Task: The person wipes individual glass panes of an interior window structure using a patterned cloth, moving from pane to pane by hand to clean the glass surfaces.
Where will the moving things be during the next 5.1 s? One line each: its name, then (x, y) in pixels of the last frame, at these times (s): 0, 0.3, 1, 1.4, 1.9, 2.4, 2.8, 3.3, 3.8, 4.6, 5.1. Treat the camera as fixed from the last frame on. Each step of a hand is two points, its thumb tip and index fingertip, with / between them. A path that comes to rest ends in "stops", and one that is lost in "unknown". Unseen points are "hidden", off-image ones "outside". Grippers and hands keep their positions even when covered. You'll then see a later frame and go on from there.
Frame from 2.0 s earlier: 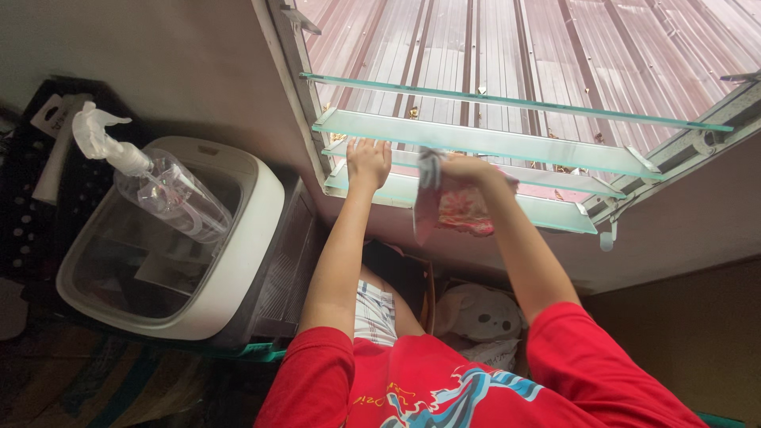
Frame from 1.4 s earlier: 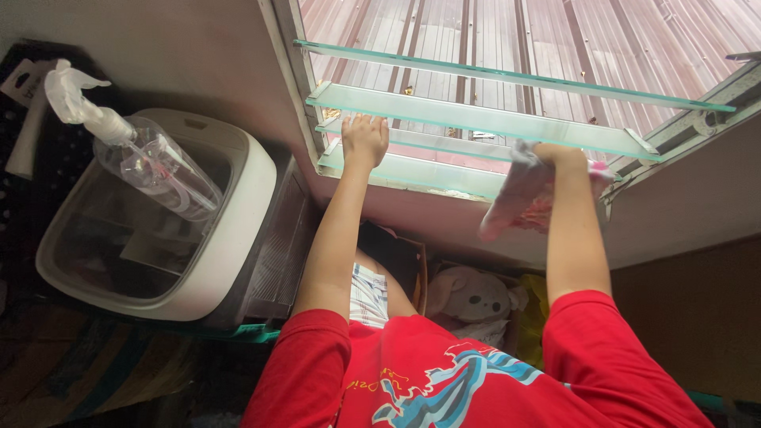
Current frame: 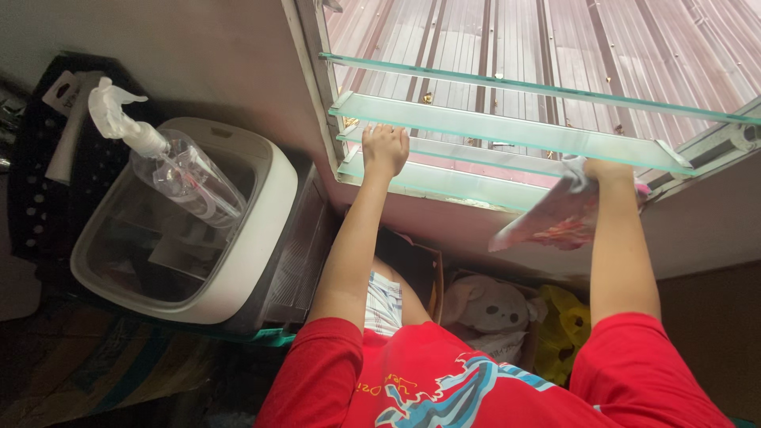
pink floral cloth: (562, 210) (560, 210) (547, 212) (532, 206) (560, 212) (559, 222) (518, 211) (554, 214) (569, 216) (547, 222) (494, 208)
left hand: (404, 132)/(399, 132) (404, 133)/(400, 129) (409, 136)/(403, 134) (405, 136)/(400, 136) (409, 138)/(402, 142) (406, 138)/(404, 132) (406, 134)/(403, 133) (405, 134)/(400, 134) (558, 224)/(568, 196) (563, 189)/(560, 184) (490, 166)/(478, 161)
right hand: (582, 151)/(592, 141) (573, 152)/(582, 136) (548, 157)/(552, 149) (529, 153)/(540, 146) (582, 168)/(588, 156) (574, 158)/(592, 149) (517, 168)/(519, 171) (577, 158)/(576, 147) (560, 159)/(561, 155) (590, 196)/(587, 187) (554, 180)/(549, 176)

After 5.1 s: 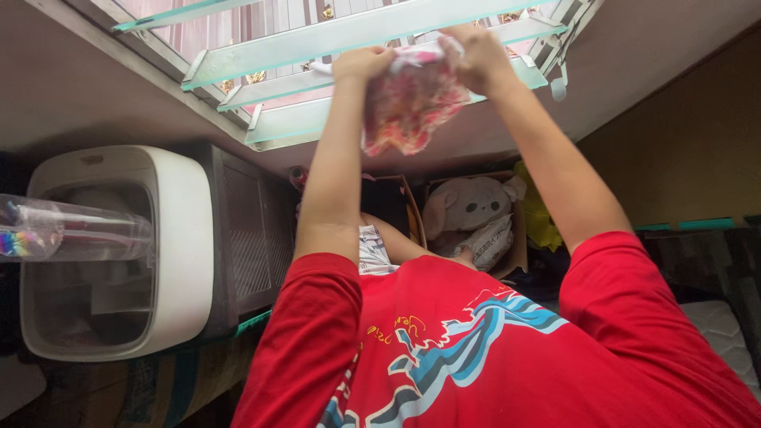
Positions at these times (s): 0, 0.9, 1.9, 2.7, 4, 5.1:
pink floral cloth: (410, 99) (476, 79) (323, 110) (318, 109) (312, 121) (307, 117)
left hand: (394, 54)/(385, 53) (494, 37)/(470, 41) (287, 72)/(256, 67) (276, 76)/(265, 68) (269, 72)/(267, 64) (276, 61)/(267, 52)
right hand: (444, 39)/(442, 37) (522, 26)/(512, 27) (517, 30)/(514, 31) (523, 29)/(515, 35) (523, 31)/(520, 40) (527, 34)/(524, 39)

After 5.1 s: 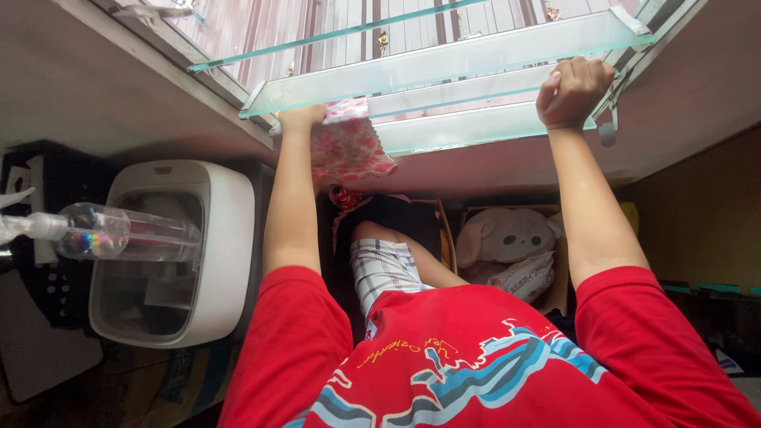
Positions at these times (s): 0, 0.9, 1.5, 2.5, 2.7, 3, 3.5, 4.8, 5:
pink floral cloth: (345, 145) (357, 144) (350, 141) (349, 155) (349, 152) (356, 150) (470, 131) (513, 133) (497, 138)
left hand: (321, 96)/(314, 87) (328, 110)/(311, 113) (325, 100)/(312, 102) (309, 118)/(300, 123) (321, 102)/(312, 101) (336, 98)/(328, 87) (500, 84)/(465, 105) (530, 94)/(515, 85) (495, 96)/(488, 89)

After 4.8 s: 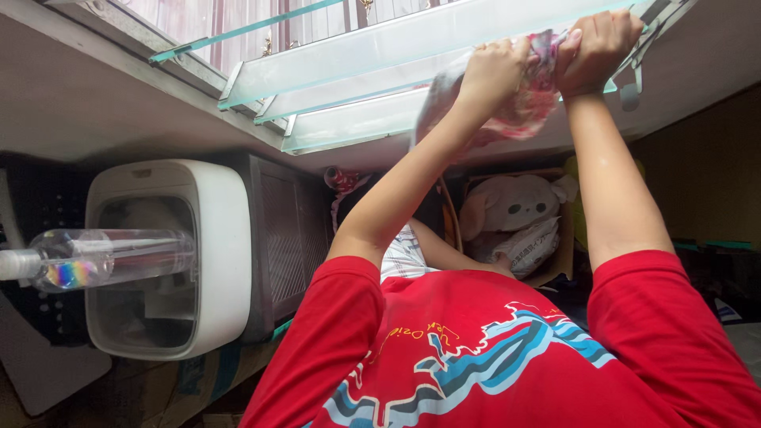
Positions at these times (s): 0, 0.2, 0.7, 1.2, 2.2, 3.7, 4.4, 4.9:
pink floral cloth: (517, 101) (500, 107) (325, 136) (441, 106) (518, 98) (424, 113) (350, 131) (532, 96)
left hand: (535, 56)/(517, 47) (496, 61)/(488, 54) (310, 92)/(307, 88) (468, 47)/(463, 45) (574, 33)/(564, 21) (426, 56)/(421, 45) (340, 72)/(335, 58) (562, 37)/(555, 41)
right hand: (576, 35)/(577, 39) (579, 33)/(574, 40) (571, 40)/(568, 43) (572, 43)/(570, 11) (559, 96)/(565, 84) (606, 29)/(609, 39) (600, 25)/(605, 35) (600, 30)/(601, 44)

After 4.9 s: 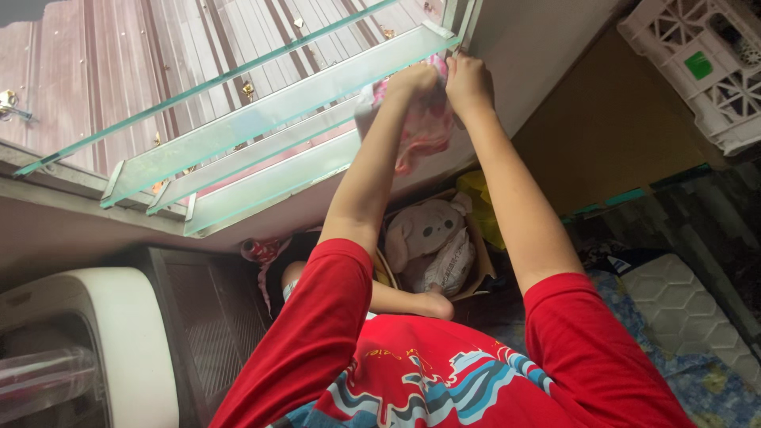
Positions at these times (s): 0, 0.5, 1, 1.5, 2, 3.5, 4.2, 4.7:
pink floral cloth: (422, 119) (406, 130) (250, 200) (257, 192) (346, 145) (248, 195) (256, 196) (255, 193)
left hand: (428, 67)/(426, 71) (408, 88)/(410, 81) (214, 162)/(215, 170) (214, 142)/(202, 144) (338, 80)/(329, 70) (216, 157)/(210, 164) (211, 147)/(193, 165) (207, 139)/(201, 133)
right hand: (450, 57)/(456, 67) (450, 56)/(457, 66) (458, 48)/(465, 57) (467, 44)/(470, 47) (465, 43)/(467, 50) (470, 40)/(475, 48) stops

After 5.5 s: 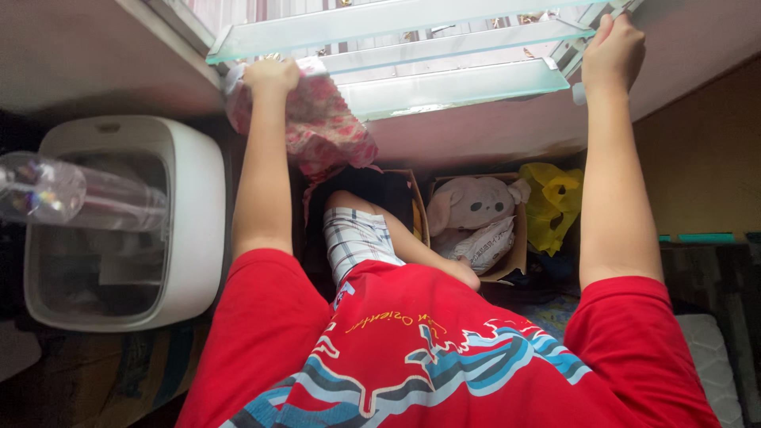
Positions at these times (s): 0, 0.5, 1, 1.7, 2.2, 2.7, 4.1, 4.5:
pink floral cloth: (313, 117) (318, 118) (319, 118) (310, 124) (314, 121) (285, 141) (310, 117) (305, 122)
left hand: (286, 56)/(270, 70) (292, 59)/(284, 77) (294, 62)/(281, 62) (286, 56)/(278, 65) (299, 74)/(296, 79) (219, 130)/(218, 120) (308, 47)/(290, 62) (300, 32)/(281, 28)
right hand: (607, 19)/(608, 25) (536, 43)/(534, 43) (526, 19)/(525, 15) (521, 17)/(524, 23) (521, 22)/(518, 27) (521, 25)/(520, 31) (521, 20)/(523, 28) (521, 19)/(522, 28)

